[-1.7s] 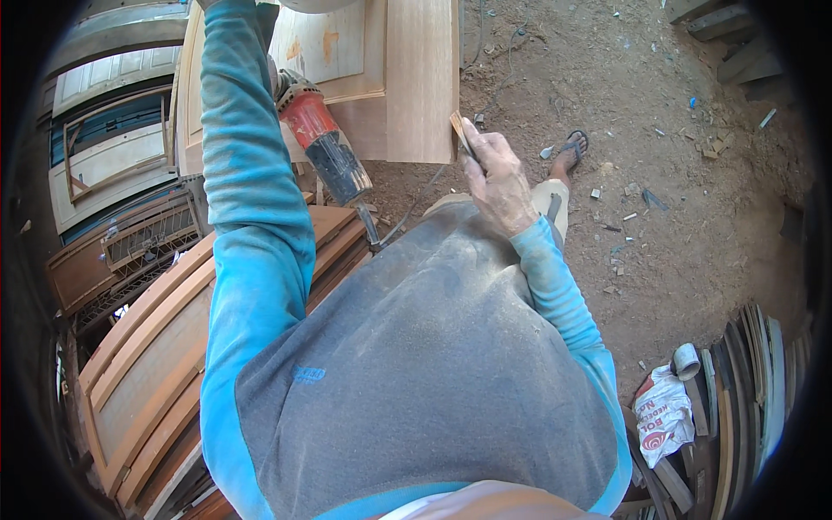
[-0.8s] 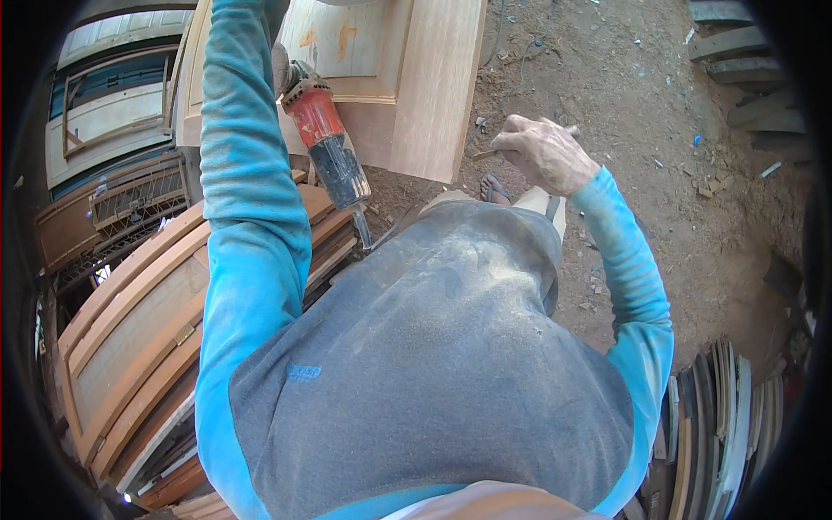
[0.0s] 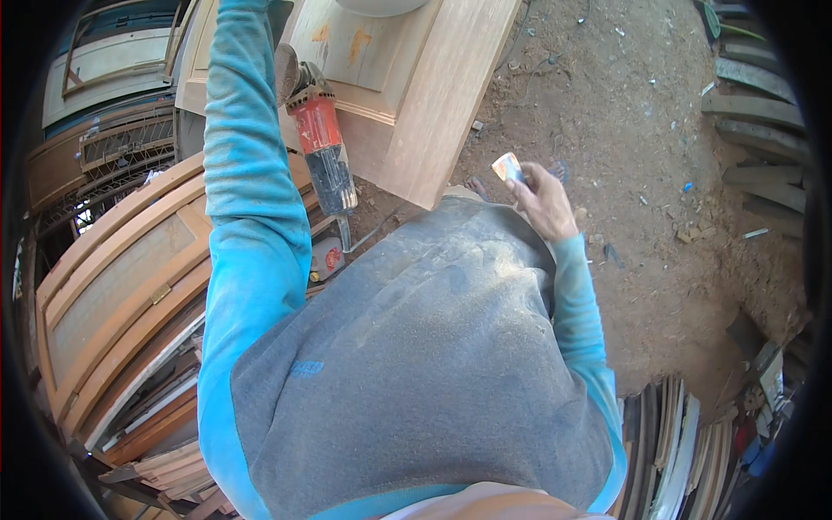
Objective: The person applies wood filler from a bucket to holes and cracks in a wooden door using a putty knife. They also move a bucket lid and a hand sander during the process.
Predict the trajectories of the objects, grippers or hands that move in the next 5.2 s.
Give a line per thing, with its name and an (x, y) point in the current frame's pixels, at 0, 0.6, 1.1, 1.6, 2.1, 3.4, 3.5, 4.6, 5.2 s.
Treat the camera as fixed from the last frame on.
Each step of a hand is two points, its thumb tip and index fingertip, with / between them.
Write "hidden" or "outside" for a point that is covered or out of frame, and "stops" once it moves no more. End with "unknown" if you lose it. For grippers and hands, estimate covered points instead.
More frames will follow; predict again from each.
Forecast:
putty knife: (511, 170) (627, 132) outside outside outside outside outside outside outside
white wood filler bucket: (381, 6) outside outside outside outside outside outside outside outside
right hand: (512, 187)/(518, 174) (625, 148)/(626, 123) outside outside outside outside outside outside outside

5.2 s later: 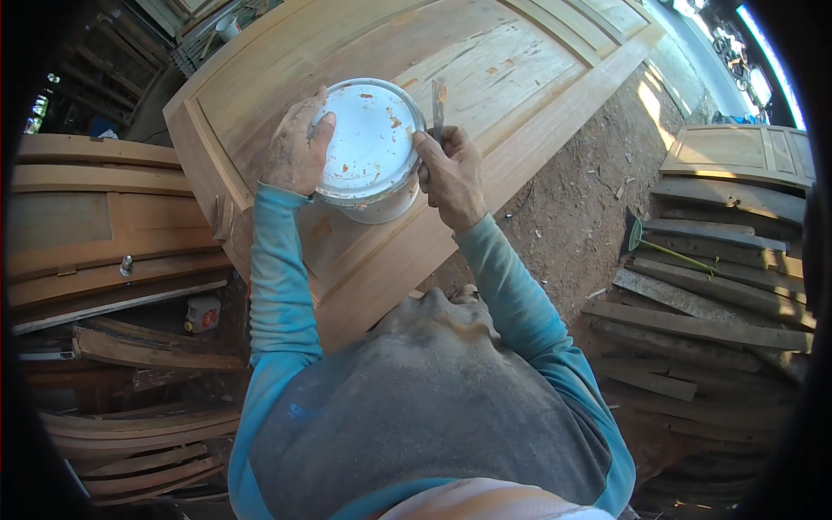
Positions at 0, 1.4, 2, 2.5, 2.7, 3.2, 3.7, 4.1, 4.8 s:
putty knife: (438, 110) (502, 206) (516, 227) (506, 230) (493, 231) (459, 169) (438, 173) (436, 196) (448, 245)
white wood filler bucket: (373, 182) (373, 165) (373, 165) (373, 165) (373, 165) (373, 165) (373, 165) (362, 173) (427, 205)
white bucket lid: (363, 138) (363, 138) (363, 138) (363, 138) (363, 138) (363, 138) (363, 138) (363, 138) (407, 194)
left hand: (332, 113)/(323, 93) (412, 88)/(373, 31) (358, 68)/(293, 31) (296, 30)/(249, 17) (320, 59)/(282, 36) (375, 64)/(351, 87) (371, 61)/(357, 91) (265, 132)/(283, 139) (302, 234)/(327, 219)
right hand: (419, 130)/(424, 136) (496, 222)/(491, 227) (511, 242)/(507, 245) (502, 246)/(499, 250) (491, 248)/(489, 250) (456, 210)/(465, 178) (437, 212)/(449, 185) (443, 228)/(448, 202) (478, 272)/(468, 228)

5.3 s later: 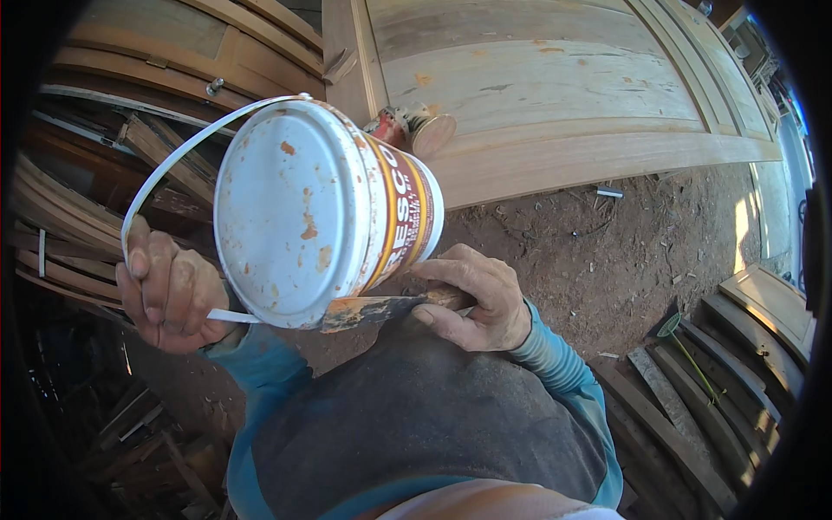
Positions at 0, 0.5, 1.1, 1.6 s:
putty knife: (387, 309) (222, 309) (214, 260) (214, 201)
white wood filler bucket: (364, 212) (228, 300) (226, 270) (232, 212)
white bucket lid: (286, 214) (179, 315) (207, 268) (209, 205)
left hand: (118, 264)/(135, 270) (135, 344)/(143, 329) (177, 277)/(187, 274) (186, 210)/(193, 210)
right hand: (421, 317)/(418, 270) (249, 329)/(242, 299) (232, 281)/(223, 256) (252, 194)/(254, 165)

